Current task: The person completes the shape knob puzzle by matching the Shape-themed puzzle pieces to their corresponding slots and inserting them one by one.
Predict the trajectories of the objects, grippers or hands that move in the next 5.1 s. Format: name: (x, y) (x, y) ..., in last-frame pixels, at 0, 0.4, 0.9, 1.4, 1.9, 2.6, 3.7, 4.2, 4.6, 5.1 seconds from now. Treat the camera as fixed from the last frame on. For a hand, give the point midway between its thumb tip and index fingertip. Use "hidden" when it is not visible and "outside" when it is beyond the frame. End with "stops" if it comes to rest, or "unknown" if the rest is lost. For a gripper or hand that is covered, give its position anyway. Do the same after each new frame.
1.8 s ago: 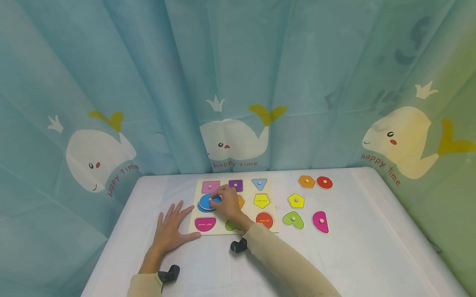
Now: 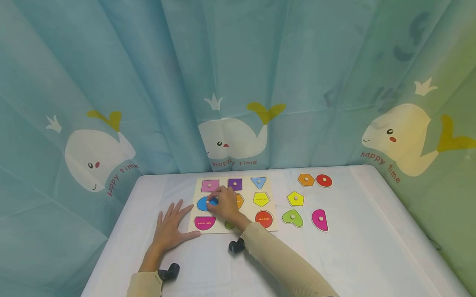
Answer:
right hand: (206, 203) (206, 203) (218, 193) (244, 181) (270, 173) (302, 175) (309, 180) stops

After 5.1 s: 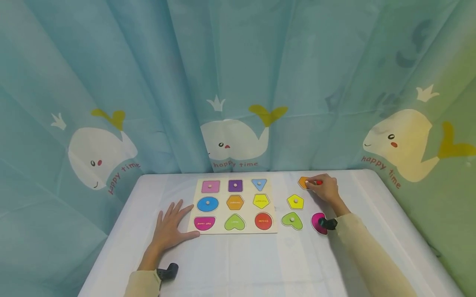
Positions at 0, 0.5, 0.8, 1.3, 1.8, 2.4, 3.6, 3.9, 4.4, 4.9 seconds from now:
orange hexagon puzzle piece: (306, 182) (301, 180) (293, 180) (278, 184) (262, 191) (246, 196) (235, 202) stops
right hand: (309, 183) (304, 181) (295, 181) (278, 185) (263, 192) (247, 198) (235, 204) stops

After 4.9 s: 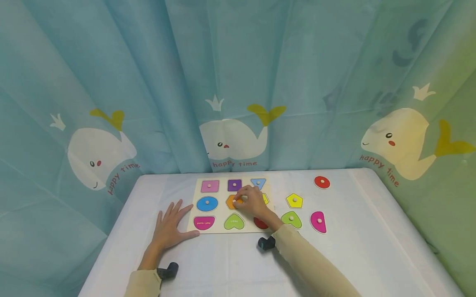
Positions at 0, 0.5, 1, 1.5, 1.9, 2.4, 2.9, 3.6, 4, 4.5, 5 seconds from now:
yellow pentagon puzzle piece: (295, 200) (295, 200) (295, 200) (295, 200) (295, 200) (294, 199) (294, 198) (294, 199) (293, 195) (286, 193) (280, 190)
right hand: (234, 203) (243, 197) (268, 190) (288, 192) (294, 196) (294, 199) (295, 199) (295, 200) (294, 196) (286, 193) (280, 190)

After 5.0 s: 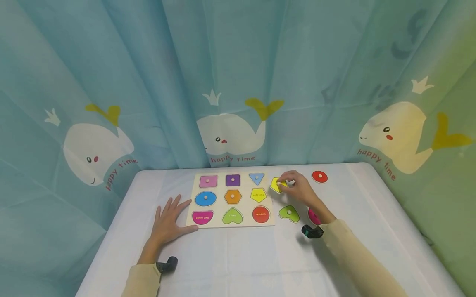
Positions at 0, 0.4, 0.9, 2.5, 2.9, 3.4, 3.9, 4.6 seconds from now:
yellow pentagon puzzle piece: (278, 185) (268, 188) (260, 193) stops
right hand: (278, 186) (268, 188) (260, 193) (257, 196) (257, 195) (263, 189) (285, 193) (313, 208)

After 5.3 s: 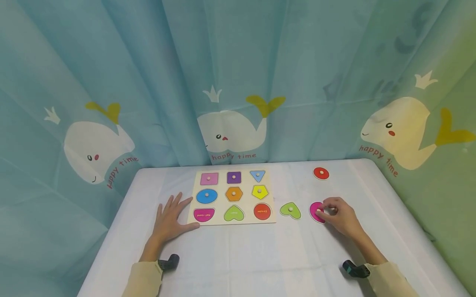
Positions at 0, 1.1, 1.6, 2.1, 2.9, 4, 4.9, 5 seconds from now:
magenta semicircle puzzle piece: (318, 212) (315, 207) (315, 204) (299, 192) (258, 189) (208, 209) (204, 215) (204, 214)
right hand: (320, 213) (316, 208) (316, 204) (301, 191) (258, 189) (206, 208) (202, 214) (202, 214)

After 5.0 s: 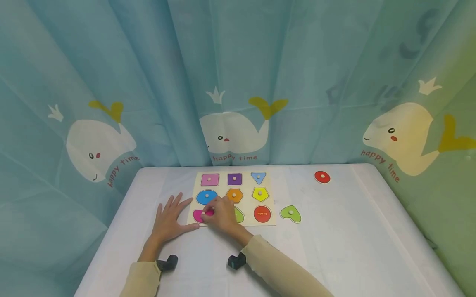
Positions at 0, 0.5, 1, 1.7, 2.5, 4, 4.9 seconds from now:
right hand: (201, 215) (202, 215) (201, 215) (219, 207) (267, 203) (291, 214) (291, 213)

